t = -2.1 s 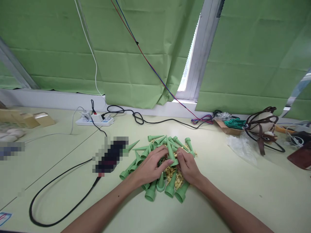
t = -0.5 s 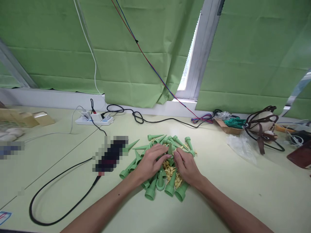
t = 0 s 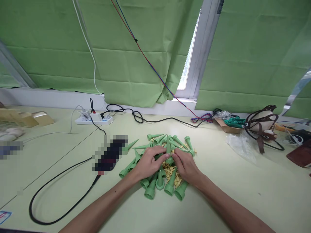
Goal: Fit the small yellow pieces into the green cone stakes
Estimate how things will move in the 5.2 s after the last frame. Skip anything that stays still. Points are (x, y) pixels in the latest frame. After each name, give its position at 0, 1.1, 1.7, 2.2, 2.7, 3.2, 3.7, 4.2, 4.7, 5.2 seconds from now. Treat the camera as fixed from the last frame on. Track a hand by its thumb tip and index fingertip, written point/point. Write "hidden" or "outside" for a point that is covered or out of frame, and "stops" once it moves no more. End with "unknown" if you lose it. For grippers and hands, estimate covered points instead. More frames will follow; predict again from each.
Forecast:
green cone stake: (169, 153) (167, 148) (167, 148) (167, 148) (167, 146) (165, 148) (165, 163) stops
left hand: (169, 153)/(164, 162) (167, 149)/(163, 159) (167, 150)/(161, 160) (167, 150)/(160, 159) (168, 151)/(168, 155) (166, 154)/(166, 139) (167, 154)/(169, 156) stops
right hand: (174, 154)/(178, 163) (166, 158)/(169, 162) (166, 158)/(169, 164) (165, 158)/(169, 163) (166, 158)/(169, 159) (176, 164)/(172, 168) (177, 148)/(177, 154) (177, 147)/(175, 149) (178, 151)/(176, 153) (177, 154)/(176, 158)

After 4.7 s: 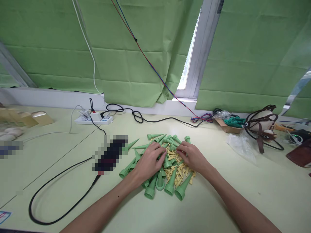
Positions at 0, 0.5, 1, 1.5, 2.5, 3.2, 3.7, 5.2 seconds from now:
left hand: (166, 152)/(168, 154) (166, 153)/(168, 155) (167, 153)/(168, 156) (166, 154)/(168, 156) (170, 156)/(170, 160) (174, 168)/(171, 158) (173, 167)/(171, 159) (171, 157)/(172, 159)
right hand: (178, 151)/(176, 153) (177, 154)/(176, 158) (178, 153)/(178, 158) (181, 155)/(182, 159) (180, 156)/(177, 155) (179, 153)/(176, 153) (179, 152)/(177, 153) (177, 158)/(173, 157)

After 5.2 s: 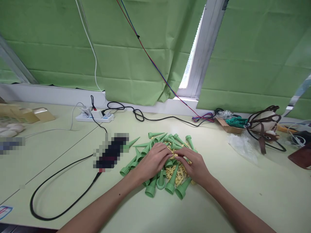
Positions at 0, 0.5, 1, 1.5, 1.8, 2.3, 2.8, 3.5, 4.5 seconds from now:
green cone stake: (168, 162) (168, 161) (168, 161) (169, 159) (167, 156) (167, 153) (167, 151) (167, 150) (166, 149)
small yellow piece: (175, 155) (179, 151) (179, 151) (180, 151) (180, 150) (179, 151) (178, 153) (176, 154) (174, 155)
left hand: (172, 156)/(173, 158) (175, 167)/(173, 157) (174, 168)/(174, 157) (173, 163)/(173, 152) (170, 160)/(172, 149) (169, 158)/(173, 147) (172, 152)/(175, 143) (172, 151)/(171, 155) (172, 149)/(172, 155)
right hand: (178, 157)/(174, 156) (182, 152)/(179, 151) (181, 152)/(179, 151) (182, 151)/(179, 149) (182, 152)/(179, 150) (181, 153)/(178, 152) (180, 154)/(176, 153) (180, 156)/(174, 153) (177, 159)/(174, 156)

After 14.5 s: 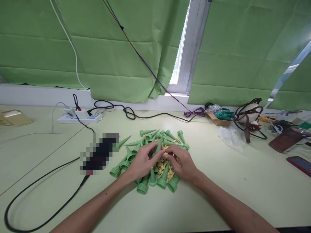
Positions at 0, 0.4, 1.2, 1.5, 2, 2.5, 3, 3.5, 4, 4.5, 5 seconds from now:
green cone stake: (158, 147) (158, 147) (154, 147) (153, 146) (156, 145) (173, 125) (172, 130) stops
small yellow piece: (165, 154) (165, 154) (154, 154) (153, 154) (156, 153) (175, 129) (175, 134) stops
left hand: (165, 150)/(158, 157) (164, 149)/(159, 156) (157, 140)/(163, 147) (157, 140)/(163, 149) (156, 141)/(160, 152) (156, 144)/(159, 152) (160, 149)/(161, 155) (160, 149)/(163, 156) stops
right hand: (167, 154)/(165, 157) (166, 154)/(164, 156) (168, 150)/(166, 154) (166, 143)/(163, 147) (157, 131)/(160, 138) (175, 116)/(176, 121) (171, 122)/(173, 128) (175, 120)/(175, 124) (179, 130)/(180, 129) (178, 133)/(178, 134) (180, 130)/(179, 132)

